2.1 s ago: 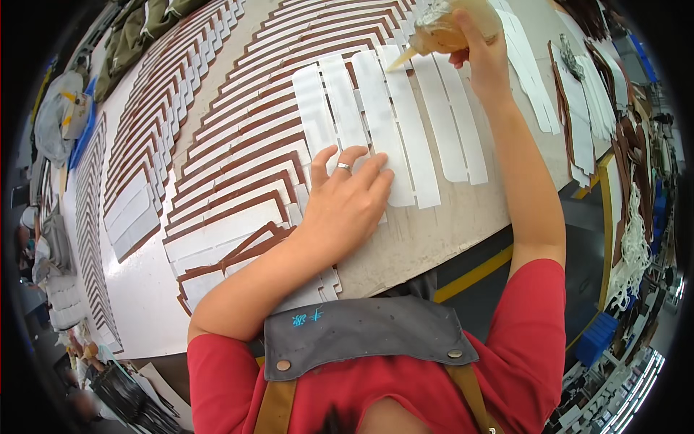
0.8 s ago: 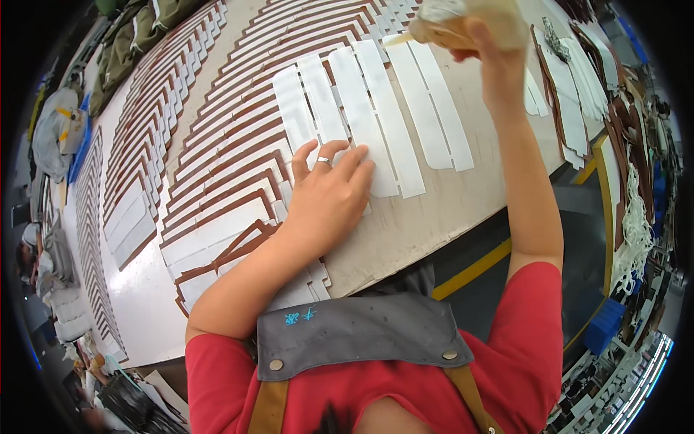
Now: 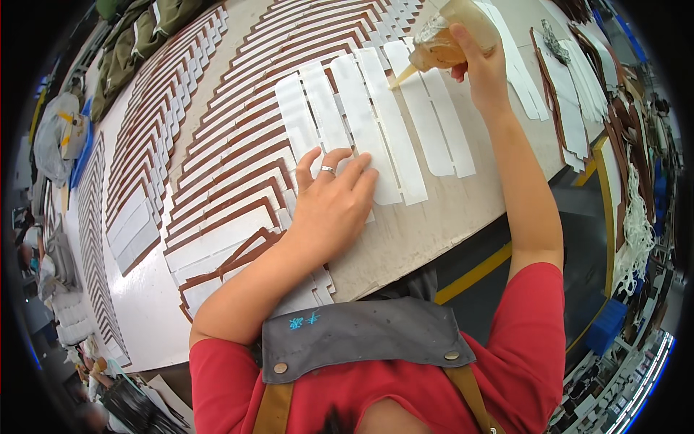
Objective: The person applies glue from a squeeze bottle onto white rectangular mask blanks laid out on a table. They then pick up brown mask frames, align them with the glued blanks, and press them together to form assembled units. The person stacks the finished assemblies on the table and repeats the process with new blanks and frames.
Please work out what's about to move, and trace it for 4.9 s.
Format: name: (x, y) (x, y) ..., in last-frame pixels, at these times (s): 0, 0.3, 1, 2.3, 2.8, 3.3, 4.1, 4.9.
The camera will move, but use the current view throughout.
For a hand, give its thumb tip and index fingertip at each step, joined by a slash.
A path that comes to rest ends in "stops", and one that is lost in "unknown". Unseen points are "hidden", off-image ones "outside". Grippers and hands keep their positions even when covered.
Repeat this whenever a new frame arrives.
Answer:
glue squeeze bottle: (450, 41) (475, 86) (511, 47) (511, 99) (508, 30) (474, 19) (545, 138) (498, 23)
left hand: (360, 190)/(368, 174) (360, 188)/(368, 174) (367, 184)/(370, 168) (416, 183)/(422, 162) stops
right hand: (453, 27)/(451, 31) (474, 68)/(468, 65) (520, 37)/(501, 34) (503, 90)/(499, 80) (503, 12)/(490, 16) (465, 1)/(467, 8) (522, 152)/(535, 100) (475, 11)/(478, 6)

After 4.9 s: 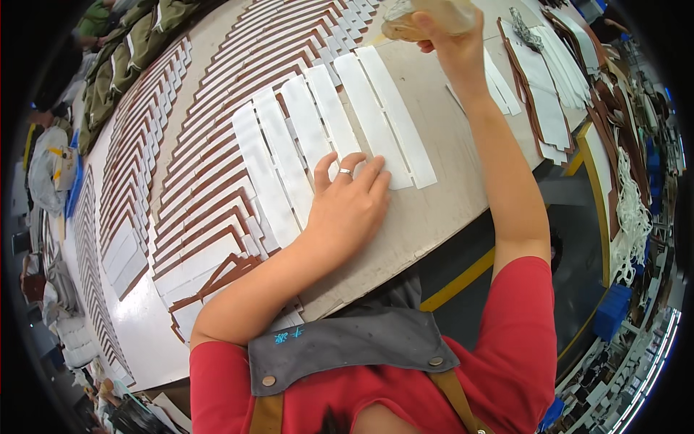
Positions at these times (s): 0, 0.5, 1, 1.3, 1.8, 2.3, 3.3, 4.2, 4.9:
glue squeeze bottle: (428, 18) (436, 20) (473, 73) (494, 113) (520, 132) (479, 164) stops
white slotted blank: (272, 163) (272, 163) (272, 163) (272, 163) (272, 163) (282, 168) (186, 280) (222, 310) (221, 311)
left hand: (376, 199)/(381, 177) (381, 200)/(384, 177) (377, 197)/(383, 174) (377, 194)/(384, 173) (297, 211)/(287, 191) (298, 238)/(297, 232) (160, 334)/(158, 320) (203, 338)/(194, 322) (200, 337)/(195, 320)
right hand: (419, 9)/(424, 3) (431, 12)/(447, 8) (476, 64)/(479, 59) (500, 110)/(504, 94) (527, 107)/(515, 103) (473, 148)/(485, 119) (261, 240)/(268, 199) (294, 298)/(280, 283) (290, 301)/(270, 281)

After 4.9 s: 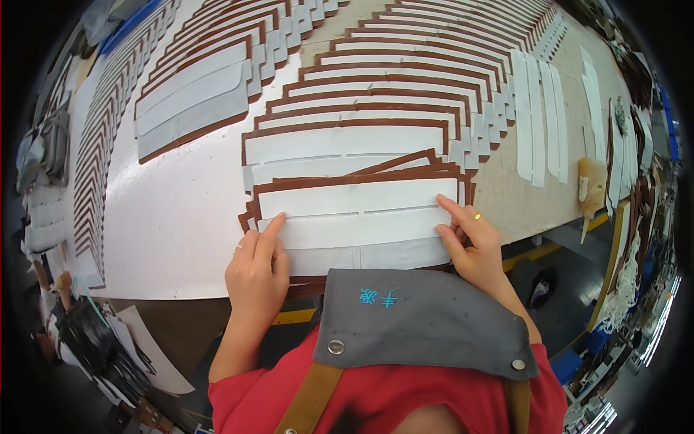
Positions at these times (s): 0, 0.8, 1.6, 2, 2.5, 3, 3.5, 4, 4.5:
white slotted blank: (360, 213) (359, 213) (360, 215) (360, 215) (356, 215) (336, 216) (256, 180) (183, 104) (188, 102)
brown-edged frame panel: (360, 226) (360, 226) (361, 230) (360, 231) (357, 230) (345, 225) (265, 192) (186, 119) (189, 117)
left hand: (271, 243)/(281, 216) (304, 226)/(309, 212) (341, 247)/(353, 229) (339, 243)/(352, 226) (337, 241)/(351, 223) (276, 226)/(259, 195) (179, 185)/(152, 161) (135, 123)/(122, 115) (137, 125)/(131, 116)
right hand: (440, 228)/(440, 198) (428, 185)/(430, 169) (375, 188)/(377, 181) (377, 191)/(376, 187) (446, 207)/(436, 193) (377, 180)/(377, 177) (354, 150)/(345, 120) (243, 63)/(251, 41) (241, 67)/(241, 59)

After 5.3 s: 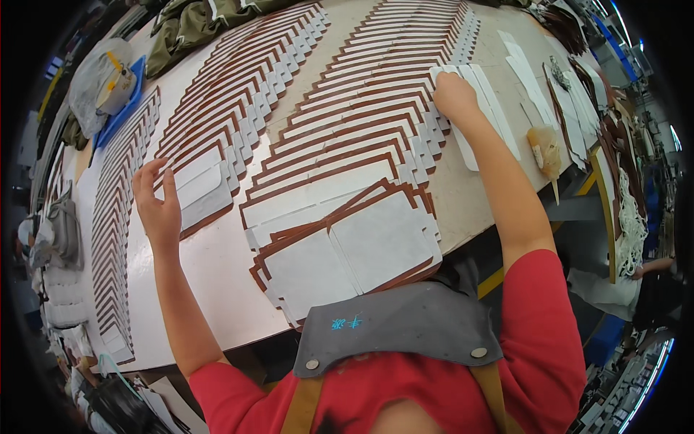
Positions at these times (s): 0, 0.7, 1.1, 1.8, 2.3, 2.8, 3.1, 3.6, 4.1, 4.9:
white slotted blank: (460, 122) (345, 160) (332, 230) (349, 246) (352, 247) (345, 250) (343, 248) (344, 247) stops
left hand: (167, 170)/(164, 162) (293, 224)/(297, 213) (291, 281)/(270, 273) (301, 293)/(292, 276) (303, 293)/(294, 274) (291, 297)/(287, 280) (291, 296)/(288, 277) (335, 281)/(341, 260) (337, 283)/(345, 261) (338, 275)/(344, 254)
right hand: (442, 91)/(442, 89) (415, 146)/(397, 136) (425, 196)/(433, 164) (418, 231)/(406, 215) (419, 232)/(406, 213) (416, 235)/(400, 208) (429, 206)/(419, 189) (353, 220)/(346, 211) (354, 225)/(349, 221) (381, 238)/(359, 236)

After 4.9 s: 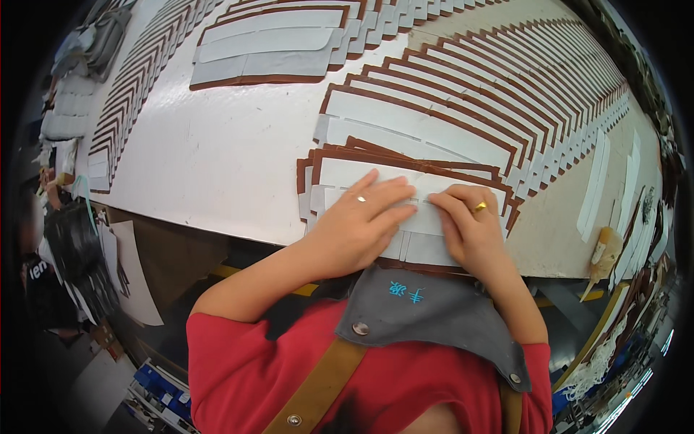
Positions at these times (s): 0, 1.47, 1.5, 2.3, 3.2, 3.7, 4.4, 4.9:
white slotted blank: (418, 201) (344, 160) (339, 155) (246, 49) (269, 42) (257, 43) stops
white slotted blank: (595, 184) (595, 184) (595, 184) (595, 184) (595, 184) (588, 186) (589, 158) (542, 172)
brown-edged frame panel: (414, 215) (343, 174) (338, 169) (246, 64) (268, 57) (255, 57) stops
left hand: (387, 223)/(410, 207) (262, 153)/(242, 125) (251, 150)/(234, 124) (188, 67)/(174, 54) (202, 59)/(206, 50) (199, 26)/(200, 16) (427, 193)/(432, 154) (407, 180)/(419, 171)
right hand: (450, 216)/(436, 200) (440, 170)/(441, 139) (443, 169)/(442, 135) (329, 26)/(340, 15) (338, 30)/(338, 24) (592, 159)/(591, 158) (593, 183)/(589, 169) (566, 215)/(573, 186)

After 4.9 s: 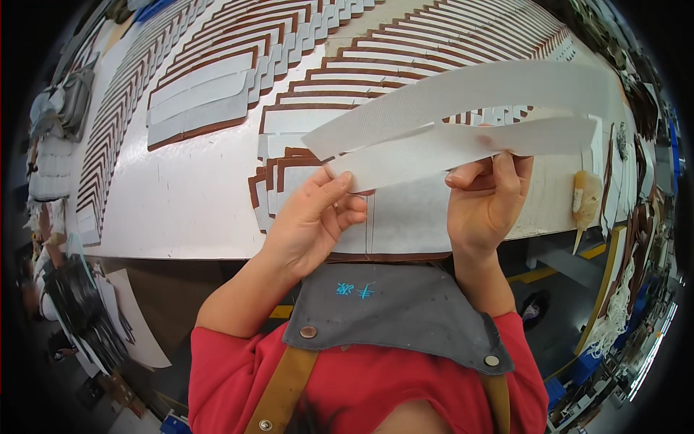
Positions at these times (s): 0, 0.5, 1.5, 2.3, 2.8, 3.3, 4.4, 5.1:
white slotted blank: (455, 122) (386, 158) (373, 200) (373, 198) (371, 195) (368, 200) (294, 166) (240, 139)
brown-edged frame panel: (371, 215) (371, 215) (371, 215) (371, 215) (371, 215) (368, 212) (303, 178) (262, 147)
left hand: (338, 172)/(353, 163) (290, 194)/(282, 174) (298, 222)/(301, 196) (295, 218)/(300, 189) (343, 214)/(348, 195) (341, 215)/(354, 196) (253, 169)/(256, 151) (200, 152)/(203, 138)
right hand: (505, 158)/(503, 128) (510, 183)/(508, 159) (450, 223)/(448, 201) (446, 220)/(444, 195) (409, 179)/(409, 161) (399, 179)/(400, 173) (359, 137)/(359, 126) (341, 97)/(351, 93)

